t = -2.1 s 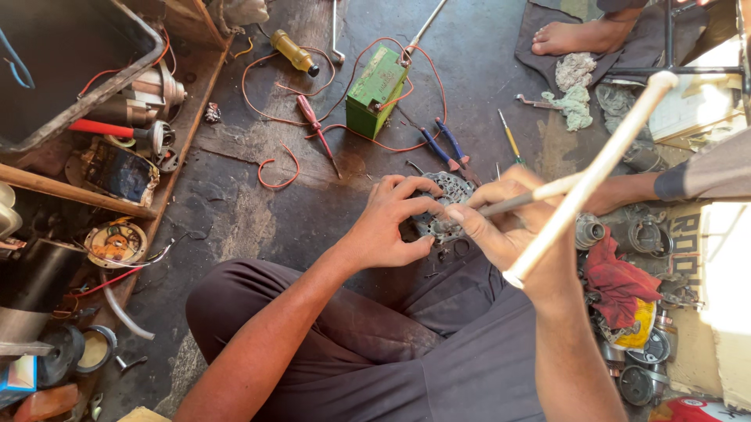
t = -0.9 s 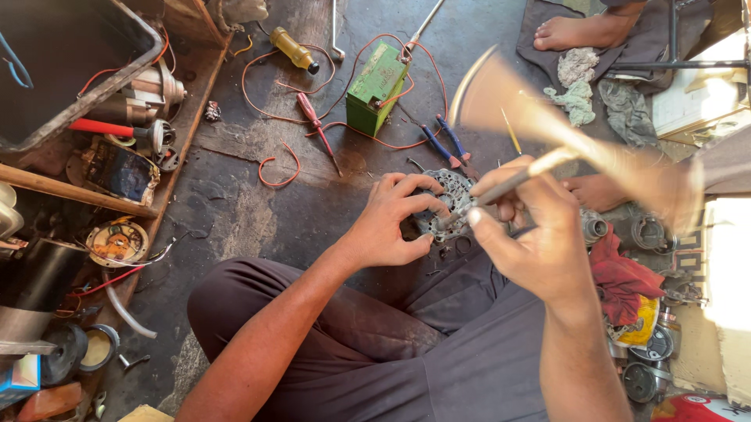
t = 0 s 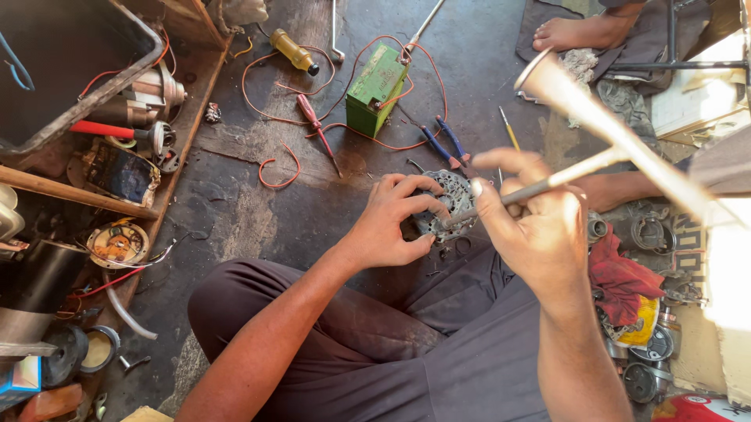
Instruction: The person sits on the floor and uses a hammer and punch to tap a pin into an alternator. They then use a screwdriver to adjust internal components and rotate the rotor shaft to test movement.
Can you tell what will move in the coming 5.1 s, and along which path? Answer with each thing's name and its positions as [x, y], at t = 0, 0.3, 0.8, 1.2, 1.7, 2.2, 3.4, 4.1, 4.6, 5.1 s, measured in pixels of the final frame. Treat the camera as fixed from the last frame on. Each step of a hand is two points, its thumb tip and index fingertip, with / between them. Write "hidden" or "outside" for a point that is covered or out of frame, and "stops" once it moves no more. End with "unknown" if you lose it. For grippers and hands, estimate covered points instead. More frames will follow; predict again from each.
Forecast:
grey metal alternator: [444, 205] [443, 205] [443, 206] [443, 206] [444, 205] [442, 205] [422, 212] [437, 210] [428, 210] [443, 213]
T-handle socket wrench: [542, 186] [527, 177] [534, 185] [542, 184] [569, 188] [625, 171] [547, 193] [513, 194] stops
left hand: [427, 241]/[441, 216] [427, 241]/[441, 216] [426, 242]/[440, 217] [427, 241]/[441, 216] [427, 242]/[441, 217] [437, 236]/[435, 221] [460, 213]/[455, 200] [424, 251]/[418, 166] [421, 235]/[399, 206] [437, 223]/[419, 193]
right hand: [478, 186]/[489, 167] [476, 206]/[483, 184] [475, 203]/[482, 191] [475, 202]/[482, 194] [493, 185]/[499, 172] [572, 151]/[587, 144] [541, 161]/[536, 173] [489, 169]/[461, 178] [422, 239]/[424, 165] [450, 225]/[466, 177]

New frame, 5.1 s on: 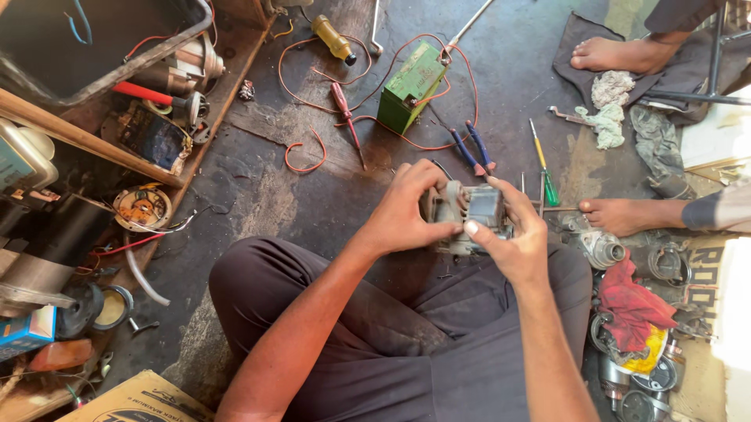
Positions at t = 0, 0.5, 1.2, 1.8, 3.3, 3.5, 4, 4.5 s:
grey metal alternator: [465, 217] [470, 218] [465, 219] [470, 220] [469, 229] [471, 216] [463, 199] [466, 190]
left hand: [458, 226]/[444, 194] [458, 232]/[454, 203] [458, 218]/[450, 198] [467, 207]/[448, 193] [440, 172]/[424, 181] [449, 157]/[434, 151] [437, 149]/[428, 127] [484, 227]/[442, 142]
right hand: [470, 229]/[491, 184] [466, 242]/[473, 197] [460, 229]/[479, 209] [508, 218]/[502, 209] [506, 217]/[504, 213] [509, 205]/[500, 205] [549, 162]/[534, 165] [531, 176]/[548, 165]

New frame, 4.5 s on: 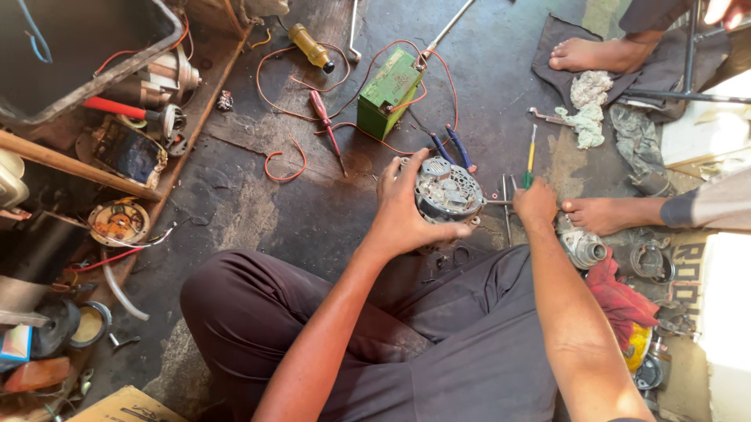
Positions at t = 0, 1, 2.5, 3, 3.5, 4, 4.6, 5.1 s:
grey metal alternator: [445, 195] [442, 230] [441, 238] [444, 249] [424, 261] [406, 254] [437, 221] [429, 227]
green-handled screwdriver with yellow shaft: [530, 162] [486, 220] [512, 248] [513, 266] [487, 268] [464, 249] [528, 222] [550, 205]
left hand: [464, 231]/[420, 148] [427, 177]/[435, 183] [388, 164]/[406, 177] [404, 173]/[408, 179] [392, 202]/[404, 211] [388, 231]/[380, 220] [459, 180]/[456, 176] [463, 220]/[459, 204]
right hand: [513, 177]/[531, 166] [486, 219]/[472, 202] [507, 256]/[497, 256] [503, 279]/[492, 272] [465, 279]/[451, 280] [454, 263]/[439, 259] [526, 235]/[510, 228] [559, 203]/[552, 195]

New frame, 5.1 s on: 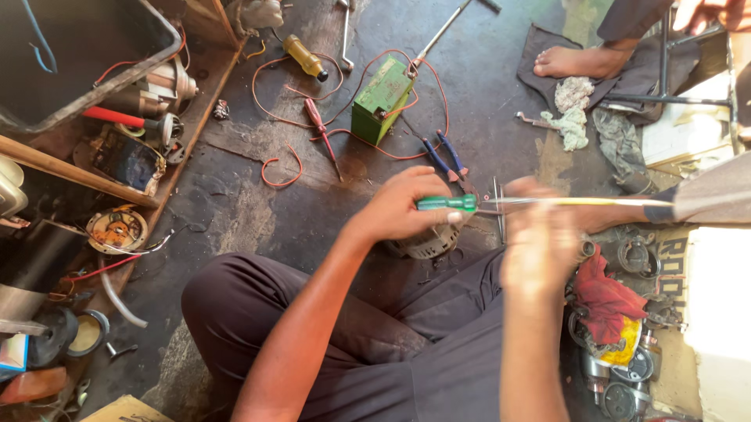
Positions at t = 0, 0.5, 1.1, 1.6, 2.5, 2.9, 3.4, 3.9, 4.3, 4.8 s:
grey metal alternator: [425, 227] [424, 226] [423, 227] [423, 229] [416, 222] [416, 221] [420, 219] [422, 219] [425, 219] [453, 217]
green-handled screwdriver with yellow shaft: [540, 202] [504, 228] [484, 235] [488, 220] [463, 231] [452, 236] [484, 250] [439, 291] [480, 244] [503, 211]
left hand: [457, 220]/[453, 205] [448, 221]/[461, 201] [440, 237]/[458, 213] [445, 232]/[448, 210] [421, 179]/[424, 188] [429, 187]/[426, 185] [424, 200]/[431, 177] [427, 186]/[411, 190] [419, 236]/[417, 176] [472, 202]/[425, 179]
right hand: [548, 201]/[541, 193] [544, 257]/[537, 232] [516, 265]/[500, 239] [496, 235]/[494, 195] [480, 257]/[467, 226] [455, 254]/[454, 231] [480, 273]/[482, 249] [451, 325]/[452, 300] [457, 250]/[465, 238] [500, 215]/[476, 226]

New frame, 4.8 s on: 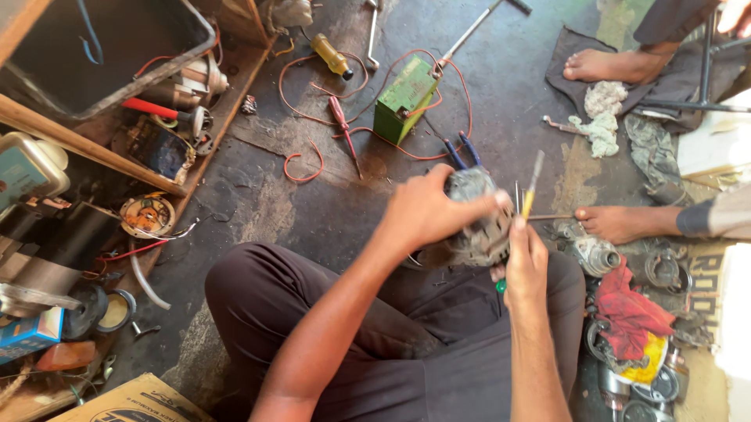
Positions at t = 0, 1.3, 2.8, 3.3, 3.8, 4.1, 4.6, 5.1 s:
grey metal alternator: [472, 219] [435, 227] [434, 226] [435, 227] [432, 226] stops
green-handled screwdriver with yellow shaft: [523, 216] [473, 309] [450, 278] [452, 272] [455, 268] [453, 266] [453, 263] [457, 271]
left hand: [492, 204]/[445, 180] [458, 202]/[448, 186] [449, 187]/[439, 190] [450, 187]/[442, 172] [449, 182]/[449, 172] [446, 177]/[449, 175] [452, 208]/[455, 172] [452, 200]/[447, 168]
right hand: [520, 219]/[495, 230] [471, 335]/[476, 307] [455, 294]/[442, 281] unknown

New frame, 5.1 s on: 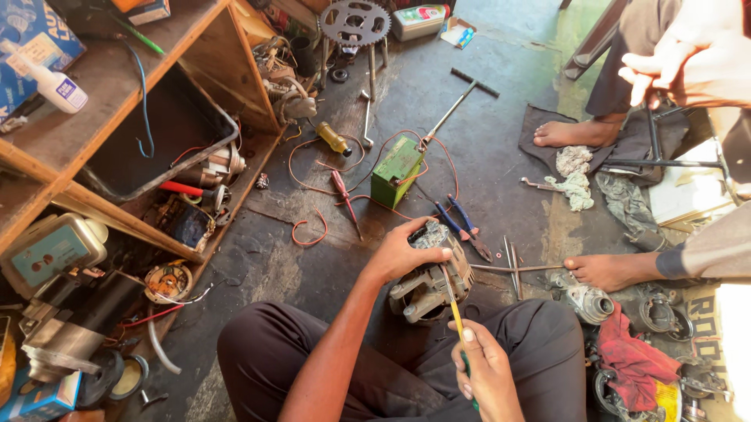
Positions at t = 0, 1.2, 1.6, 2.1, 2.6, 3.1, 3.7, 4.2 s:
green-handled screwdriver with yellow shaft: [459, 325] [465, 299] [458, 292] [467, 299] [463, 300] [457, 290] [466, 299] [462, 301]
left hand: [446, 255]/[440, 226] [440, 248]/[434, 225] [439, 250]/[435, 226] [444, 249]/[433, 222] [439, 248]/[433, 226] [434, 243]/[429, 221] [435, 242]/[431, 221] [441, 250]/[436, 222]
right hand: [466, 332]/[449, 327] [470, 311]/[472, 301] [461, 298]/[457, 300] [461, 277]/[464, 271] [468, 306]/[471, 300] [460, 298]/[461, 297] [471, 307]/[476, 303] [469, 308]/[460, 316]

